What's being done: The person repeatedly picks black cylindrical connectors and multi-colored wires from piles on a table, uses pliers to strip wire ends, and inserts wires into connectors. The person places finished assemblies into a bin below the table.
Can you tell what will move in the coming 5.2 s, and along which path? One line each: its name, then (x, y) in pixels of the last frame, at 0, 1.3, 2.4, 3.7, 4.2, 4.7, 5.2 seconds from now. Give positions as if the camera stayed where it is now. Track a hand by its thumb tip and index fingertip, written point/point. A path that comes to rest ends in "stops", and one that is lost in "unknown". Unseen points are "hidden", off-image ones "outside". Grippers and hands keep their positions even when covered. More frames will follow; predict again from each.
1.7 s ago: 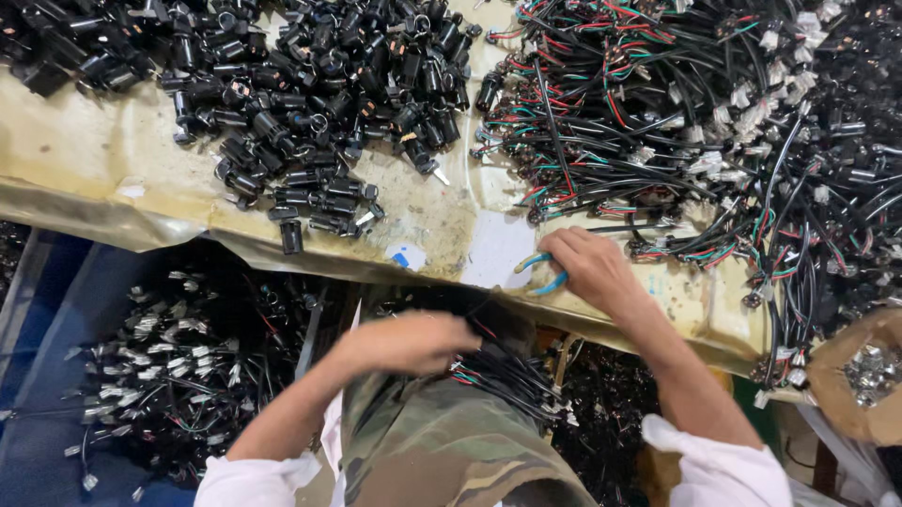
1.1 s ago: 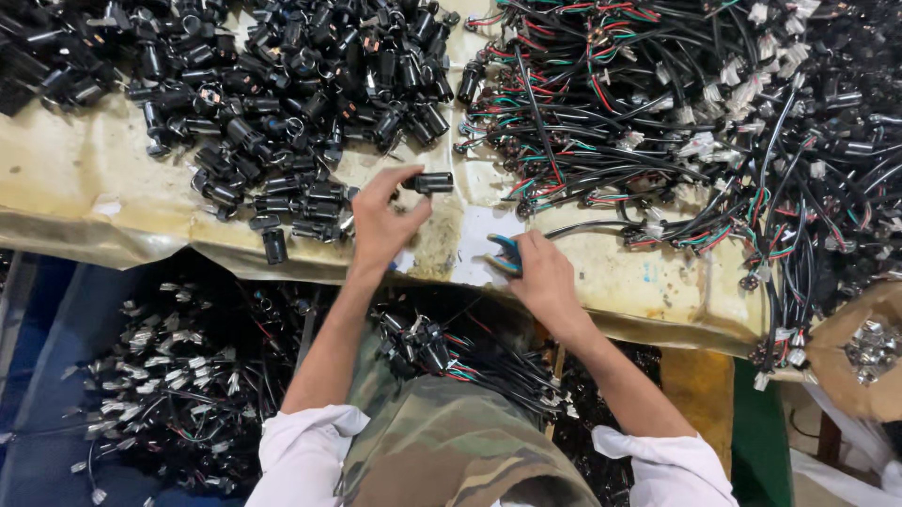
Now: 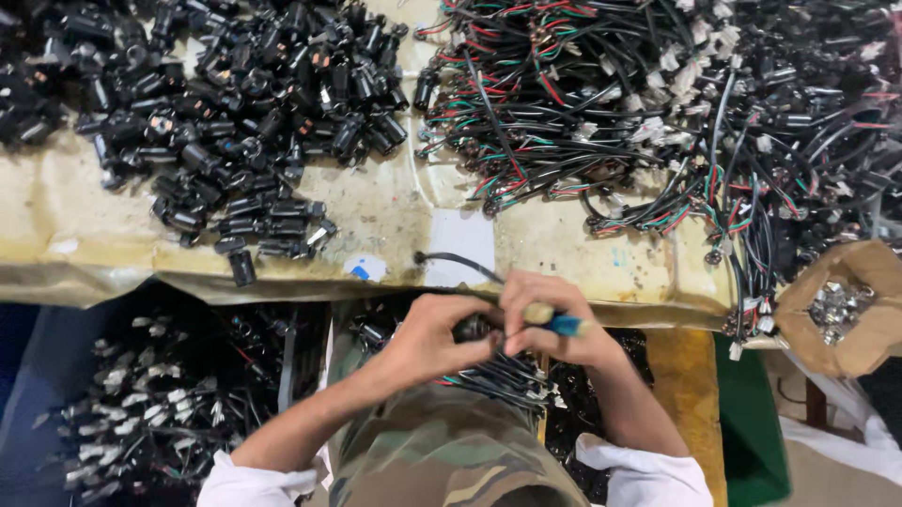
blue-handled pliers: (555, 323) (588, 326) (484, 254) (615, 349) (605, 275) (642, 214) (456, 244)
black cylindrical connector: (475, 330) (488, 361) hidden hidden hidden hidden hidden
black cable with colored wires: (468, 263) (504, 263) hidden hidden hidden hidden hidden
black cylindrical connector: hidden hidden (408, 152) (477, 360) (449, 395) hidden hidden
black cable with colored wires: hidden hidden (534, 170) (468, 267) (490, 320) hidden hidden
black cylindrical connector: hidden hidden hidden (396, 211) (396, 211) (396, 211) (419, 225)
left hand: (497, 355)/(500, 329) (495, 392)/(488, 373) (416, 165)/(404, 138) (495, 376)/(493, 348) (469, 423)/(474, 405) (401, 315)/(440, 285) (425, 247)/(423, 219)
right hand: (500, 348)/(512, 326) (592, 334)/(558, 335) (477, 260)/(492, 243) (602, 337)/(562, 347) (575, 284)/(561, 293) (593, 203)/(592, 202) (471, 262)/(464, 232)

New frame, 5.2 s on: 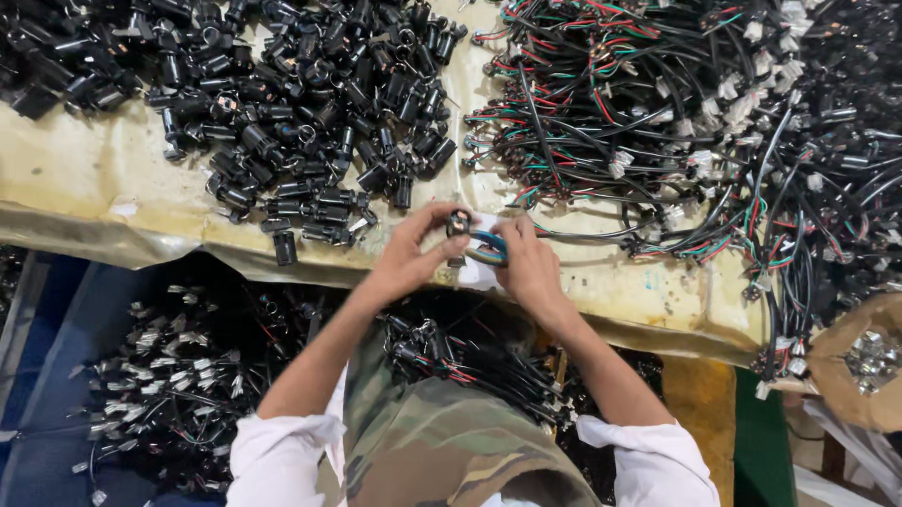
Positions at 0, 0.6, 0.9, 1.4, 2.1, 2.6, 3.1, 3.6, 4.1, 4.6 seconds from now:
blue-handled pliers: (488, 248) (593, 302) (535, 327) (598, 356) (611, 245) (495, 270) (573, 283) (523, 321) (597, 353) (540, 104)
black cylindrical connector: (458, 224) (470, 305) (483, 336) (495, 390) hidden hidden hidden hidden hidden hidden
black cable with colored wires: (578, 237) (570, 259) (514, 251) (530, 292) hidden hidden hidden hidden hidden hidden
black cylindrical connector: hidden hidden hidden hidden hidden (457, 191) (473, 285) (475, 330) (501, 382) hidden
black cable with colored wires: hidden hidden hidden hidden hidden (572, 217) (582, 218) (524, 249) (520, 282) (513, 360)
left hand: (460, 247)/(460, 219) (486, 325)/(493, 303) (496, 366)/(482, 344) (521, 406)/(508, 387) (445, 357)/(465, 319) (463, 203)/(455, 177) (502, 307)/(491, 279) (494, 354)/(489, 336) (525, 391)/(519, 376) (457, 388)/(476, 363)
right hand: (501, 268)/(496, 237) (522, 303)/(530, 286) (497, 340)/(500, 330) (609, 363)/(565, 382) (587, 231)/(586, 233) (497, 275)/(502, 248) (518, 289)/(527, 272) (494, 326)/(513, 312) (591, 354)/(560, 367) (543, 118)/(561, 108)

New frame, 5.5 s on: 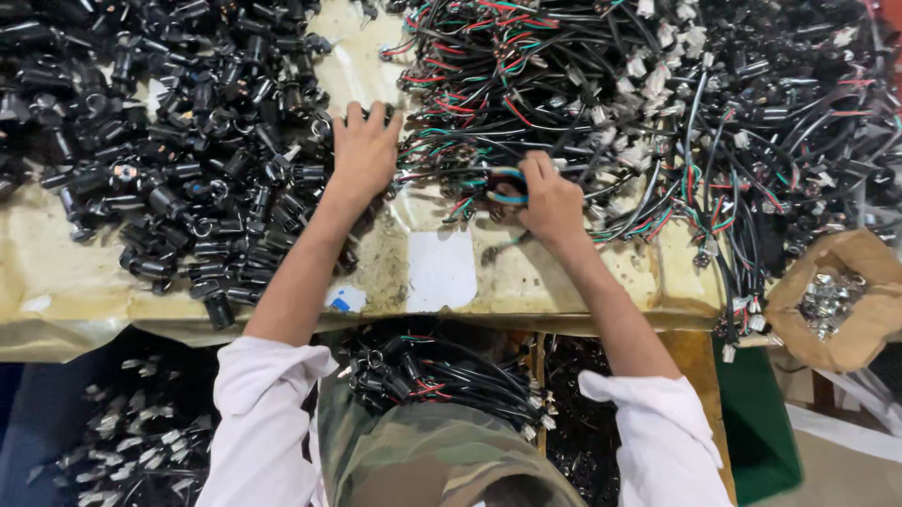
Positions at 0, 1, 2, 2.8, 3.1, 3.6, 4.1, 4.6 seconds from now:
blue-handled pliers: (506, 186) (439, 220) (436, 283) (530, 428) (468, 373) (540, 389) (461, 267) (455, 287)
black cylindrical connector: hidden hidden (390, 213) (460, 386) (434, 396) (461, 432) (407, 378) hidden
black cable with colored wires: hidden hidden hidden (548, 243) (434, 296) (471, 322) (470, 387) hidden
left hand: (388, 145)/(395, 117) (332, 277)/(261, 220) (398, 233)/(388, 204) (464, 413)/(470, 380) (452, 416)/(456, 396) (487, 449)/(473, 428) (418, 437)/(436, 407) (390, 286)/(381, 258)
right hand: (514, 198)/(522, 170) (454, 234)/(452, 203) (447, 303)/(451, 274) (480, 428)/(481, 397) (443, 410)/(447, 381) (548, 402)/(515, 421) (465, 270)/(460, 249) (459, 298)/(452, 272)

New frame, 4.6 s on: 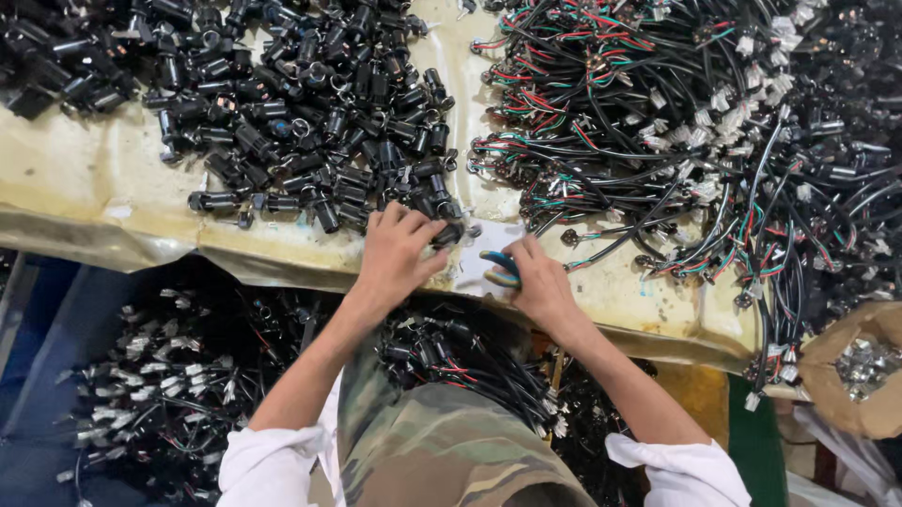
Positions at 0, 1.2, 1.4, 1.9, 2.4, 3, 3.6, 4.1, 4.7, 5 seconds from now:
blue-handled pliers: (500, 269) (532, 325) (590, 333) (523, 311) (591, 382) (515, 263) (485, 267) (639, 348) (593, 353) (509, 317)
black cylindrical connector: (445, 235) (482, 333) (477, 320) (476, 320) (502, 379) hidden hidden hidden hidden hidden
black cable with colored wires: hidden (480, 260) (513, 269) (500, 254) (513, 288) hidden hidden hidden hidden hidden
black cylindrical connector: hidden hidden hidden hidden hidden hidden (437, 227) (471, 302) (481, 330) (462, 325)
black cable with colored wires: hidden hidden hidden hidden hidden hidden hidden (563, 258) (541, 291) (503, 257)
left hand: (444, 255)/(441, 226) (491, 361)/(484, 344) (497, 339)/(499, 325) (488, 342)/(487, 318) (520, 403)/(500, 380) (433, 311)/(427, 285) (444, 231)/(434, 207) (476, 318)/(485, 308) (500, 349)/(503, 329) (484, 350)/(480, 334)
right hand: (502, 280)/(500, 254) (495, 331)/(508, 325) (523, 332)/(538, 324) (486, 308)/(503, 303) (596, 404)/(559, 388) (497, 266)/(505, 246) (489, 285)/(496, 257) (548, 316)/(570, 306) (530, 342)/(542, 324) (478, 323)/(494, 312)

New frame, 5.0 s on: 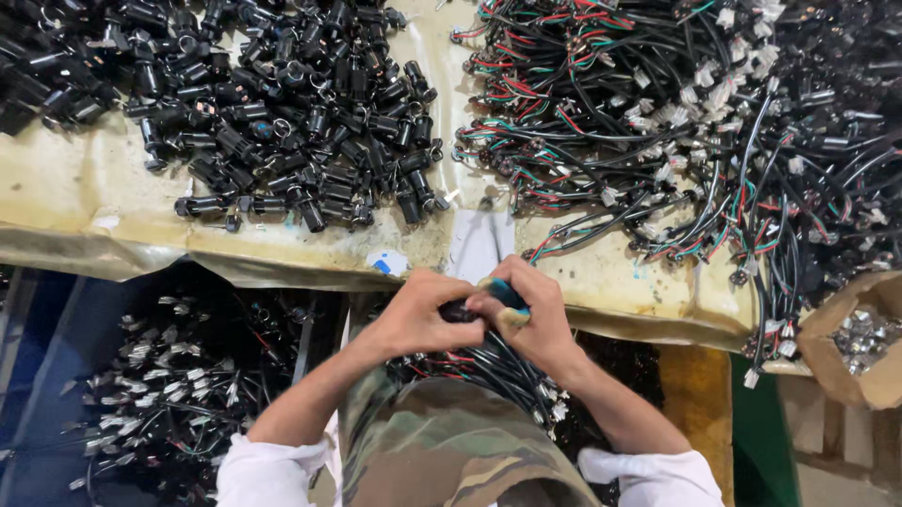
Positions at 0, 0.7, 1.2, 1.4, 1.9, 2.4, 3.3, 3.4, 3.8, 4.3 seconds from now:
blue-handled pliers: (503, 300) (666, 325) (639, 220) (568, 211) (469, 260) (478, 269) (522, 303) (639, 353) (630, 373) (590, 224)
black cylindrical connector: (458, 310) (475, 362) hidden hidden hidden hidden hidden hidden hidden hidden
black cable with colored wires: (496, 239) (530, 305) hidden hidden hidden hidden hidden hidden hidden hidden
black cylindrical connector: (409, 206) (409, 206) (409, 206) (409, 197) (436, 228) (446, 254) (459, 312) (479, 343) (507, 336) hidden
black cable with colored wires: hidden hidden hidden hidden (562, 215) (553, 219) (512, 237) (524, 267) (549, 273) (502, 355)
left hand: (481, 335)/(476, 319) (491, 391)/(491, 372) (414, 289)/(443, 264) (399, 215)/(419, 186) (447, 248)/(434, 213) (466, 273)/(461, 241) (485, 327)/(486, 307) (500, 353)/(500, 334) (527, 367)/(530, 344) (447, 337)/(457, 316)
right hand: (473, 307)/(488, 295) (629, 347)/(599, 334) (588, 206)/(610, 205) (564, 206)/(568, 192) (481, 257)/(472, 240) (480, 277)/(472, 251) (493, 317)/(512, 297) (590, 379)/(566, 343) (633, 399)/(594, 372) (575, 223)/(581, 212)

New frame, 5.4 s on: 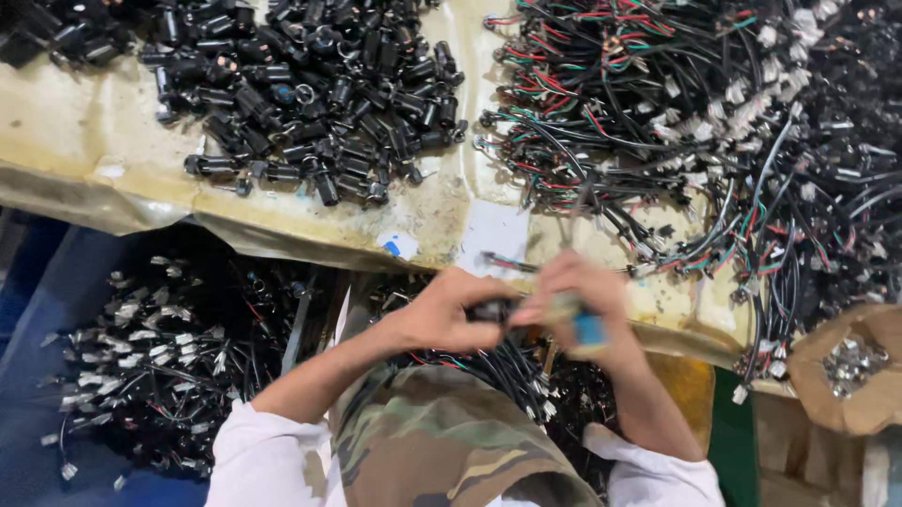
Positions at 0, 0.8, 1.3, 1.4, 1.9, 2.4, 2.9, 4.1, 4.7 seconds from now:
blue-handled pliers: (578, 324) (639, 393) (503, 270) (547, 269) (508, 257) (571, 281) (570, 334) (576, 160) (596, 233)
black cylindrical connector: (489, 311) (522, 369) (446, 353) (438, 352) (438, 352) hidden hidden hidden hidden
black cable with colored wires: (572, 232) (536, 280) (506, 376) (510, 380) hidden hidden hidden hidden hidden
black cylindrical connector: hidden hidden hidden hidden (467, 176) (479, 293) (487, 325) (507, 382) (451, 382)
black cable with colored wires: (543, 269) (543, 269) (594, 289) (596, 293) (589, 216) (595, 230) (534, 255) (609, 373) (524, 394)
left hand: (494, 327)/(503, 304) (545, 392)/(529, 369) (442, 379)/(460, 350) (448, 312)/(458, 296) (475, 194)/(463, 169) (505, 309)/(505, 289) (504, 342)/(513, 318) (516, 407)/(540, 393) (455, 394)/(474, 385)
right hand: (522, 307)/(538, 291) (646, 405)/(593, 390) (504, 267)/(518, 259) (538, 259)/(546, 257) (503, 269)/(515, 249) (523, 286)/(535, 272) (539, 325)/(553, 326) (592, 190)/(603, 155) (582, 227)/(600, 210)

